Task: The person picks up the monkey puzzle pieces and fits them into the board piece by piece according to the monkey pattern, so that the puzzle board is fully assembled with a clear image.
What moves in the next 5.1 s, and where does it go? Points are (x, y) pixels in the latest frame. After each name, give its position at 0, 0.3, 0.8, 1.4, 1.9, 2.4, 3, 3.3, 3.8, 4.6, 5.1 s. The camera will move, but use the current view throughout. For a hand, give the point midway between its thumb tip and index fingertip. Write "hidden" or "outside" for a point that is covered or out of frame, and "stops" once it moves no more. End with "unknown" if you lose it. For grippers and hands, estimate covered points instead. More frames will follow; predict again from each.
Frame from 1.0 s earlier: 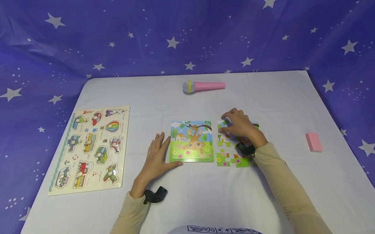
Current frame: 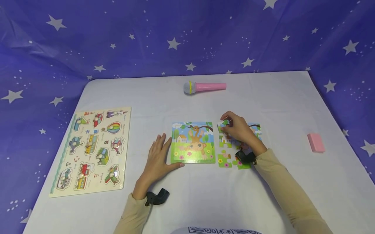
sky and leaves corner puzzle piece: (224, 124) (224, 125) (215, 126) (183, 127) (181, 127) stops
right hand: (221, 124) (220, 127) (210, 127) (179, 126) (177, 127) (174, 132) unknown

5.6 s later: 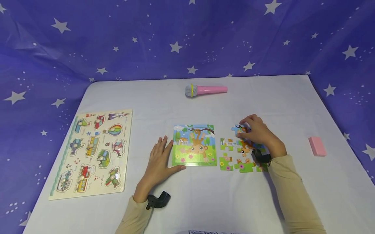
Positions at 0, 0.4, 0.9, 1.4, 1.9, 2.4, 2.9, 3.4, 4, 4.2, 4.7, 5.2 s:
monkey tail and branch puzzle piece: (240, 129) (240, 130) (239, 129) (239, 129) (236, 130) (236, 129) (232, 130) (210, 128) (192, 129) stops
right hand: (239, 130) (238, 130) (238, 130) (237, 129) (235, 132) (234, 132) (230, 132) (206, 129) (188, 130) (189, 131) (189, 132) (186, 139)

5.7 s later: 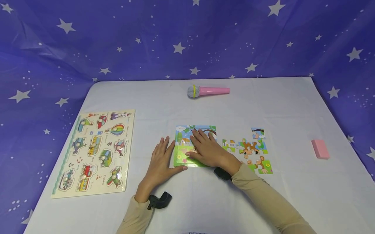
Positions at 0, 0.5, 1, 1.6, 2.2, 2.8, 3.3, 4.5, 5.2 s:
tree branch corner puzzle piece: (258, 133) (258, 133) (258, 133) (258, 133) (259, 133) (259, 133) (260, 132) (232, 126) (208, 129)

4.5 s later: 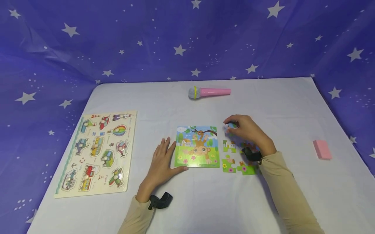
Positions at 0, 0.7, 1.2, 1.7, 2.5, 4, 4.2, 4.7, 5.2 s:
tree branch corner puzzle piece: (232, 126) (209, 129) (209, 132) stops
right hand: (225, 127) (202, 131) (204, 133) (203, 135) (204, 147) (207, 148) (213, 146) (229, 144) (231, 147)

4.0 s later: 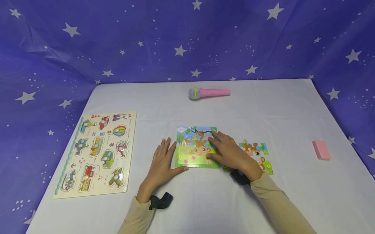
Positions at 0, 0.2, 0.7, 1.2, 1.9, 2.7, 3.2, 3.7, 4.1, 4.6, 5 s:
little house puzzle piece: (231, 145) (231, 145) (231, 145) (230, 146) (231, 146) (231, 146) (230, 147) (227, 146) (208, 144) (187, 143) (185, 144)
right hand: (207, 148) (214, 146) (229, 144) (231, 147) (232, 147) (231, 148) (227, 148) (224, 146) (205, 144) (184, 143) (185, 146)

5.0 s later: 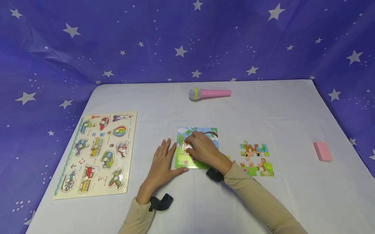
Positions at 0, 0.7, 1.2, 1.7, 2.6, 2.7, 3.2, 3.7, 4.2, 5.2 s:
monkey face puzzle piece: (247, 150) (247, 150) (247, 150) (247, 150) (247, 150) (247, 150) (248, 149) (247, 149) (248, 148) (239, 154)
right hand: (185, 146) (182, 165) (181, 165) (184, 161) (242, 142) (246, 143) (245, 150) (246, 150) (247, 149) (235, 155)

